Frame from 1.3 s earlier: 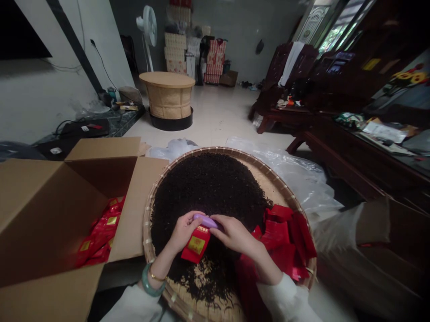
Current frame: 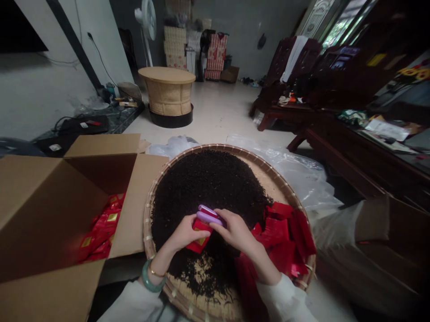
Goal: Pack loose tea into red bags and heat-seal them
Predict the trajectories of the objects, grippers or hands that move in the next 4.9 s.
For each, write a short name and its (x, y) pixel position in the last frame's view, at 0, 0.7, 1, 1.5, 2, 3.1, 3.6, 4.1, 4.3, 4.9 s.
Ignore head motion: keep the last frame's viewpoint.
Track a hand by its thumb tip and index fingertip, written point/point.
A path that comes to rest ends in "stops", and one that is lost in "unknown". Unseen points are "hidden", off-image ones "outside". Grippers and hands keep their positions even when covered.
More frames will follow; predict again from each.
red tea bag with gold label: (199, 234) (200, 235) (200, 236) (197, 239) (196, 233) (189, 212) (120, 198) hidden hidden hidden
purple heat sealer: (212, 216) (211, 217) (210, 217) (209, 219) (229, 204) (234, 208) stops
left hand: (210, 234)/(208, 223) (210, 236)/(208, 227) (208, 224)/(207, 214) (203, 214)/(204, 211) (203, 215)/(199, 217) (192, 206)/(190, 203) (115, 200)/(130, 186) (198, 208)/(197, 201) (200, 210)/(199, 202) (209, 223)/(212, 212)
right hand: (211, 222)/(210, 213) (210, 220)/(207, 216) (209, 221)/(207, 218) (207, 223)/(205, 221) (226, 208)/(228, 201) (243, 202)/(238, 201) unknown

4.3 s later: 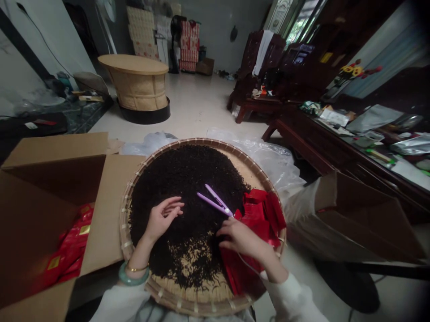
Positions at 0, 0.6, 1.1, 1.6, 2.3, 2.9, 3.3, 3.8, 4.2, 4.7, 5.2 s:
red tea bag with gold label: hidden (215, 231) (187, 230) (187, 231) (193, 225) (192, 228) (190, 229) (163, 219) (158, 215) (156, 214) (152, 215)
left hand: (180, 207)/(180, 200) (190, 218)/(194, 207) (191, 222)/(191, 221) (193, 222)/(192, 220) (191, 222)/(193, 224) (187, 221)/(189, 217) (183, 235)/(194, 216) (167, 222)/(165, 206) (164, 217)/(158, 203) (162, 216)/(154, 202) (160, 215)/(151, 202)
right hand: (221, 242)/(216, 237) (218, 226)/(215, 228) (200, 217)/(196, 203) (198, 215)/(196, 214) (191, 239)/(186, 233) (195, 225)/(184, 229) (195, 219)/(178, 224) (185, 231)/(192, 201) (164, 233)/(166, 202) (159, 227)/(163, 215) (164, 221)/(165, 211)

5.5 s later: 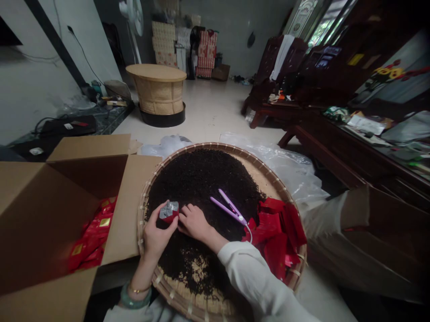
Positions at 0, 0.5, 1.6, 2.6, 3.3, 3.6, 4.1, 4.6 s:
red tea bag with gold label: (168, 214) (182, 216) (193, 213) (192, 215) (189, 215) stops
handful of dark loose tea leaves: hidden (208, 206) hidden (197, 207) hidden hidden hidden hidden
left hand: (174, 215)/(166, 203) (185, 220)/(181, 204) (194, 217)/(193, 202) (194, 219)/(193, 203) (194, 215)/(187, 198) (194, 214)/(187, 198) (188, 211)/(182, 197) (190, 212)/(184, 196)
right hand: (177, 226)/(179, 219) (215, 190)/(208, 195) unknown

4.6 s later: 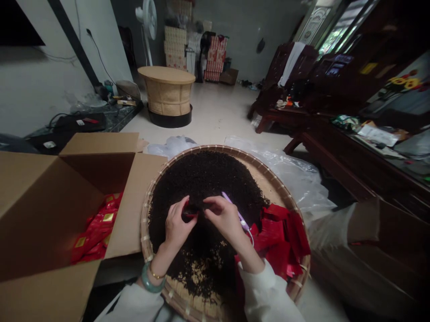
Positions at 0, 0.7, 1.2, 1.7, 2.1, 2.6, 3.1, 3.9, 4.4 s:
red tea bag with gold label: (190, 213) (193, 213) (207, 218) (203, 226) (202, 226) (200, 236) (199, 238) (197, 234) (202, 224)
left hand: (193, 213)/(189, 196) (196, 216)/(193, 199) (204, 227)/(204, 216) (209, 237)/(209, 221) (208, 237)/(207, 226) (210, 227)/(210, 225) (212, 235)/(209, 227) (204, 215)/(203, 219) (211, 241)/(208, 226)
right hand: (207, 210)/(201, 203) (200, 212)/(200, 217) (213, 212)/(216, 210) (209, 217)/(209, 228) (207, 225)/(207, 225) (206, 219)/(213, 230) (203, 217)/(207, 224) (204, 215)/(208, 220) (213, 210)/(209, 214)

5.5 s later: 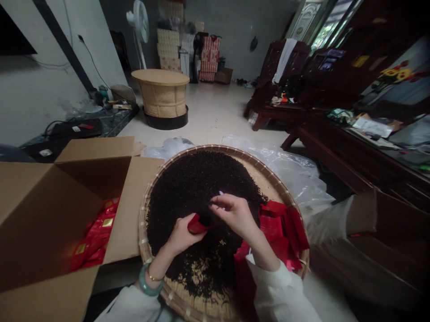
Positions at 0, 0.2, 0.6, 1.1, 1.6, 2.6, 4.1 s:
purple heat sealer: (224, 199) (224, 199) (224, 199) (224, 199) (224, 199) (224, 199) (202, 223)
red tea bag with gold label: (198, 224) (197, 225) (201, 230) (201, 233) (198, 238) (195, 234) (196, 233)
left hand: (205, 232)/(202, 227) (206, 233)/(201, 226) (209, 243)/(205, 236) (211, 243)/(208, 231) (203, 217)/(202, 231) (207, 231)/(205, 222) (209, 237)/(205, 231)
right hand: (210, 207)/(206, 204) (207, 215)/(205, 201) (202, 233)/(210, 233) (199, 229)/(200, 233) (204, 217)/(207, 210) (211, 214)/(209, 207) (200, 222)/(196, 210)

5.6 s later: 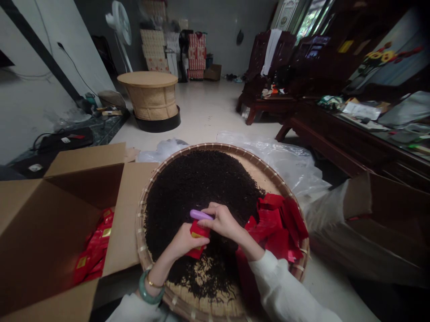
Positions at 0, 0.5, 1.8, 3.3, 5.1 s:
purple heat sealer: (203, 216) (205, 216) (200, 219) (231, 208) (231, 208)
red tea bag with gold label: (198, 239) (198, 237) (192, 246) (194, 240) hidden
left hand: (210, 242)/(204, 239) (210, 241)/(206, 237) (196, 217)/(198, 216) (197, 217)/(194, 221) (171, 209)/(168, 201)
right hand: (197, 223)/(197, 219) (199, 224)/(198, 217) (196, 223)/(193, 222) (196, 218)/(197, 223) (258, 200)/(263, 201)

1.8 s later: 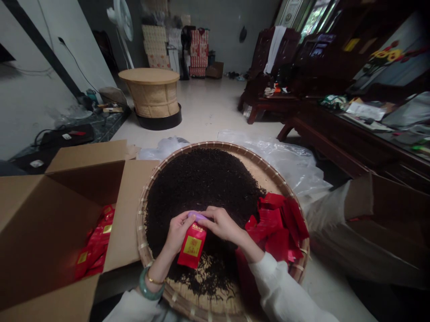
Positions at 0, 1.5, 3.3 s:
purple heat sealer: (201, 217) (231, 207) (231, 207)
left hand: (196, 216)/(199, 215) (197, 216)/(194, 220) (171, 207)/(169, 199)
right hand: (197, 221)/(194, 220) (196, 217)/(197, 222) (259, 200)/(263, 201)

